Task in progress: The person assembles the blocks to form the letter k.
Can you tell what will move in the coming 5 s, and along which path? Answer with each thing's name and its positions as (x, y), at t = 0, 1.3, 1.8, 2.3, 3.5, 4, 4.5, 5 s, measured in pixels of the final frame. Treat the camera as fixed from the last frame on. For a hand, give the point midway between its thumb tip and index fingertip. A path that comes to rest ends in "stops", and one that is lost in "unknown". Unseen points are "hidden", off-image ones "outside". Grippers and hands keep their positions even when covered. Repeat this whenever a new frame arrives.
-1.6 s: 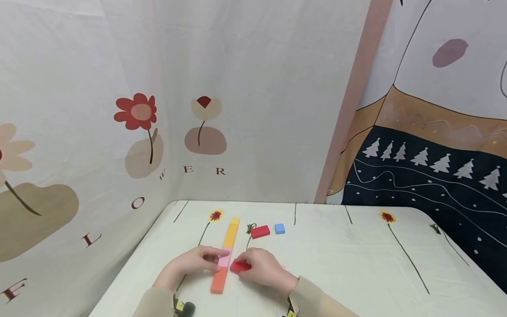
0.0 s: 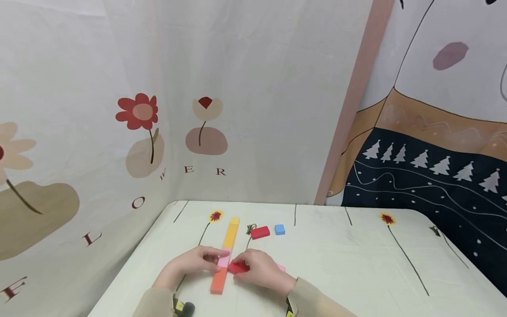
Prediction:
red rectangular block: (261, 232) (261, 232) (261, 232) (259, 232) (259, 232) (254, 234) (252, 235) (250, 237)
right hand: (226, 273) (250, 243) (252, 234) (250, 232) (250, 235) (245, 238) (242, 239) (240, 241)

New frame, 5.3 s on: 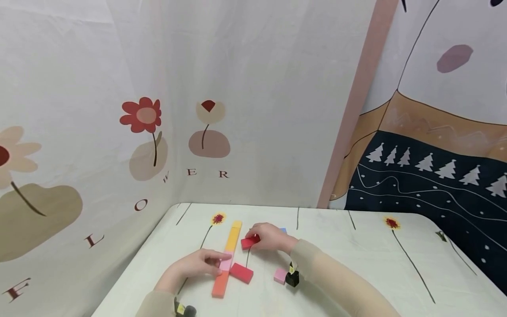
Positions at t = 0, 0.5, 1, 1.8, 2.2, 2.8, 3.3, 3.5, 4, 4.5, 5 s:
right hand: (240, 245) (237, 247) (236, 250) (235, 250) (236, 250) (235, 250) (235, 250) (235, 250) (236, 245) (249, 251) (265, 264)

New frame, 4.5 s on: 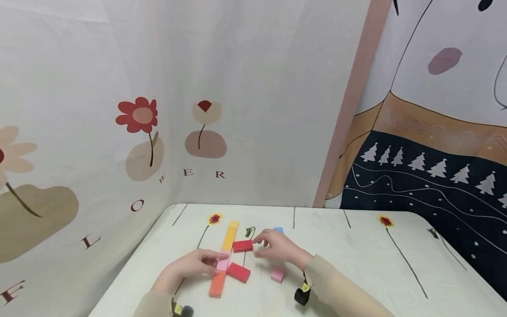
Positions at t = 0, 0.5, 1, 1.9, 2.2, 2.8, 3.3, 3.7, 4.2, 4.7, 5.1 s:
right hand: (246, 250) (262, 263) (267, 272) (269, 277) (270, 276) (269, 270) (269, 268) (270, 270) stops

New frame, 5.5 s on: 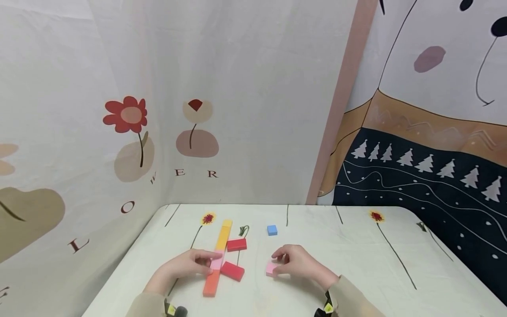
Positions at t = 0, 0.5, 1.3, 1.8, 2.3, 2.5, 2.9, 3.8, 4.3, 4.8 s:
small blue square block: (272, 230) (272, 230) (272, 230) (271, 230) (272, 228) (273, 228) (272, 229) (265, 233) (263, 236) (260, 238)
right hand: (265, 266) (267, 238) (264, 231) (263, 231) (264, 228) (264, 228) (263, 228) (257, 233) (255, 236) (251, 239)

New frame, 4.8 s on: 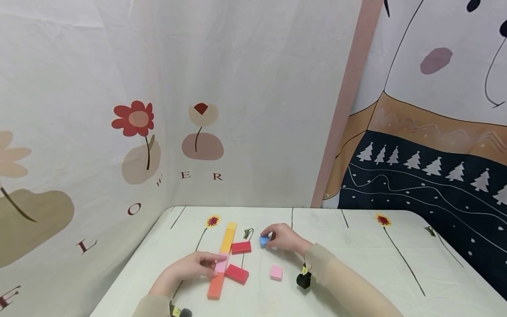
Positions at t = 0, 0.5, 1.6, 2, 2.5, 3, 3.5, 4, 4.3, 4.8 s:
right hand: (256, 242) (254, 244) (250, 247) (248, 248) (247, 248) (247, 248) (246, 248) (246, 248) (250, 245) (263, 259)

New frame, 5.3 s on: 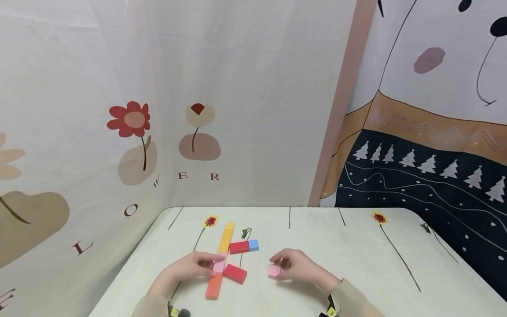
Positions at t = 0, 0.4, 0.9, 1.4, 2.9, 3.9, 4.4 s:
small pink square block: (274, 272) (274, 272) (274, 272) (275, 268) (265, 270) (254, 277) (252, 279)
right hand: (265, 271) (265, 273) (265, 273) (265, 268) (255, 271) (246, 279) (243, 281)

